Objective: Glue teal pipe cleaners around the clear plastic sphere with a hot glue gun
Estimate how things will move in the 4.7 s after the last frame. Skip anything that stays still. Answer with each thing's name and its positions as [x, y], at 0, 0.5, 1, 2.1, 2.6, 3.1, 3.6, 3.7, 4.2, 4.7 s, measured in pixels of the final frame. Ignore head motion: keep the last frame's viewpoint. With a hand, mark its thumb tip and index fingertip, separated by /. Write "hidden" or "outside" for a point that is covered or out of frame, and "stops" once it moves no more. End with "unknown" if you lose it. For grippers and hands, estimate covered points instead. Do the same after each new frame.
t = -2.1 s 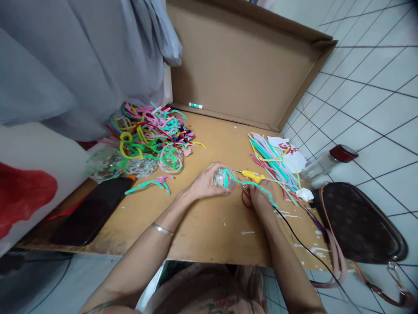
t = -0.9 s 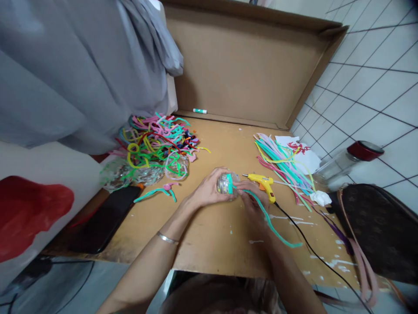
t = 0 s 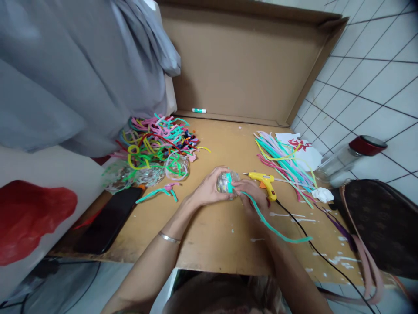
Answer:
right hand: [227, 194]/[224, 194] [228, 194]/[225, 192] [229, 190]/[224, 190] [229, 190]/[225, 188] [228, 189]/[223, 187] [228, 190]/[223, 187] [228, 189]/[223, 188] [228, 189]/[223, 188] [228, 189]/[223, 188] [230, 187]/[226, 185]

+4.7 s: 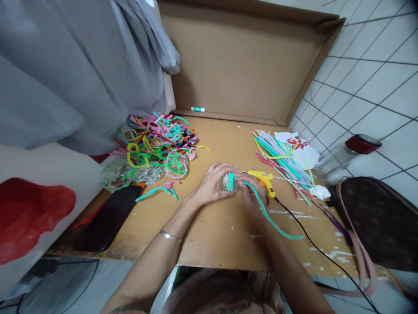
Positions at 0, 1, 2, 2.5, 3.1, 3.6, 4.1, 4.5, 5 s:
long teal pipe cleaner: [264, 209] [261, 209] [259, 212] [258, 209] [259, 209] [256, 201] [259, 198] [250, 203] [244, 209]

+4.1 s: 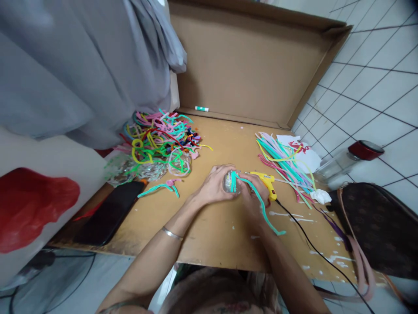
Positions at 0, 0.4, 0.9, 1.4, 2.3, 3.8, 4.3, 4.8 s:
long teal pipe cleaner: [261, 200] [251, 204] [245, 210] [245, 211] [264, 184] [260, 183] stops
left hand: [225, 195]/[226, 172] [225, 194]/[227, 172] [224, 192]/[225, 170] [223, 191]/[223, 169] [225, 190]/[221, 168] stops
right hand: [230, 182]/[229, 181] [232, 180]/[229, 180] [231, 183]/[226, 183] [229, 187]/[226, 184] [227, 190]/[221, 185] [226, 192]/[220, 186] [227, 191]/[221, 187] [229, 190]/[223, 184]

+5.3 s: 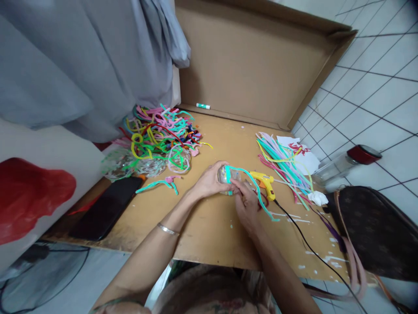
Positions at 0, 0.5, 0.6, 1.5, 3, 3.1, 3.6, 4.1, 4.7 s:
long teal pipe cleaner: [257, 186] [260, 186] [259, 186] [257, 189] [255, 191] [256, 191] [257, 194] [260, 195] [256, 196]
yellow hot glue gun: [265, 181] [263, 179] [263, 178] [266, 173] [264, 182] [265, 182] [274, 177] [272, 169] [266, 181]
right hand: [226, 191]/[218, 182] [250, 181]/[259, 182] [249, 182]/[258, 183] [254, 180]/[266, 173] [248, 186]/[264, 186] [249, 187]/[261, 188] [255, 180]/[263, 180] [250, 172]/[256, 169] [246, 185]/[259, 180]

